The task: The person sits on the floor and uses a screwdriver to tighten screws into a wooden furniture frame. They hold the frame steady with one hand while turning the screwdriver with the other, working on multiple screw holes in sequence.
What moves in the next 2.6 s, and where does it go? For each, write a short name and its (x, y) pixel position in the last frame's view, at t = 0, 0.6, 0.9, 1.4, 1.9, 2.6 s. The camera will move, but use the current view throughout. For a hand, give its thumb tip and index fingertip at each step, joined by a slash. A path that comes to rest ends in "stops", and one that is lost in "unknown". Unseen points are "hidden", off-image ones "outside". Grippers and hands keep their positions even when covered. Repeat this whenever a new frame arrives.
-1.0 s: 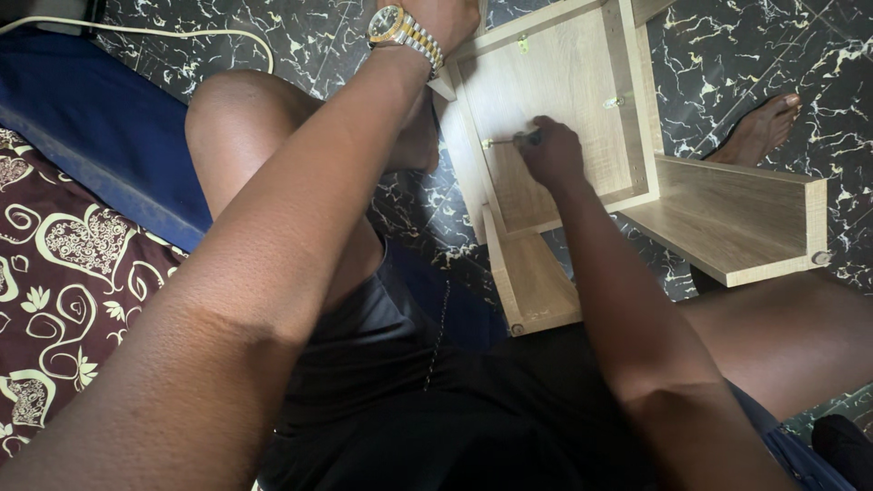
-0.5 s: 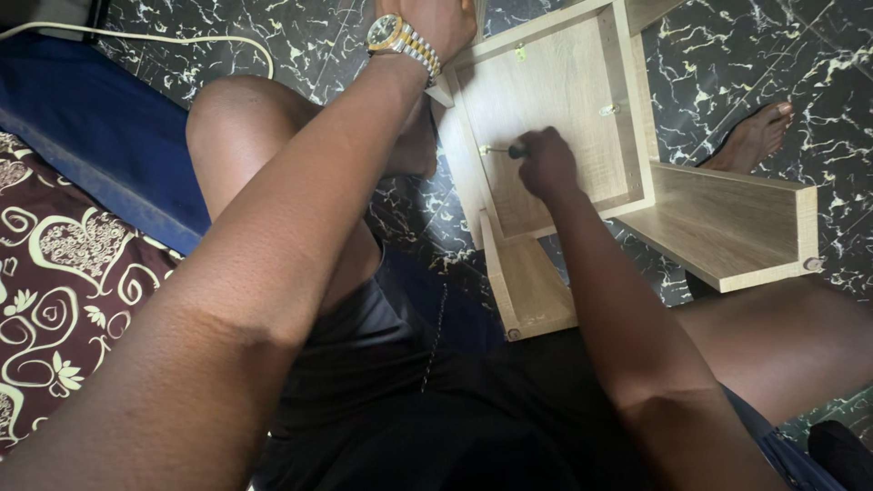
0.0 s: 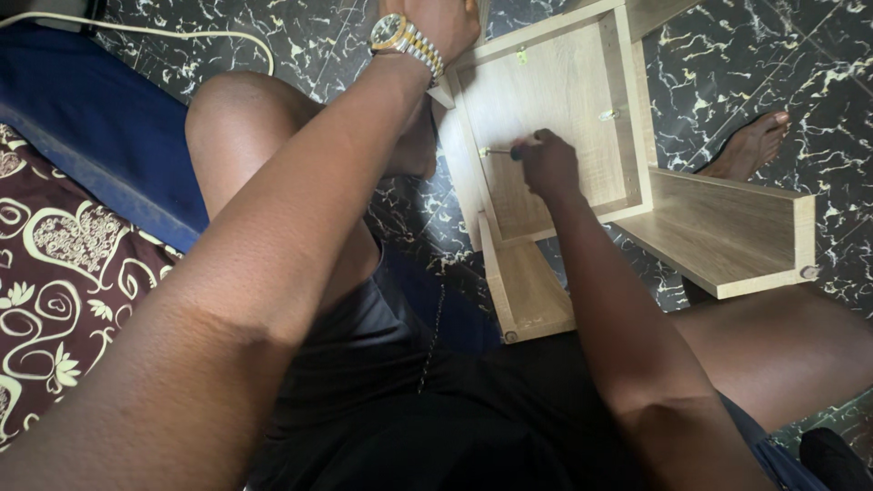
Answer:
right hand: (519, 148)/(531, 139) (521, 156)/(519, 143) (525, 162)/(525, 147) (529, 165)/(520, 157) (520, 166)/(516, 157) (522, 168)/(523, 154)

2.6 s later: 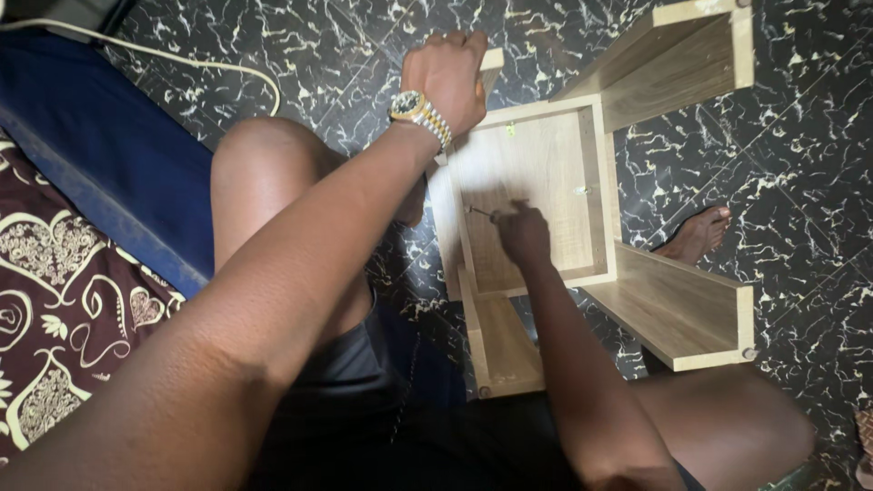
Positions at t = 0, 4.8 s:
black-handled screwdriver: (496, 217) (512, 203)
right hand: (505, 220)/(508, 207) (516, 196)/(523, 204)

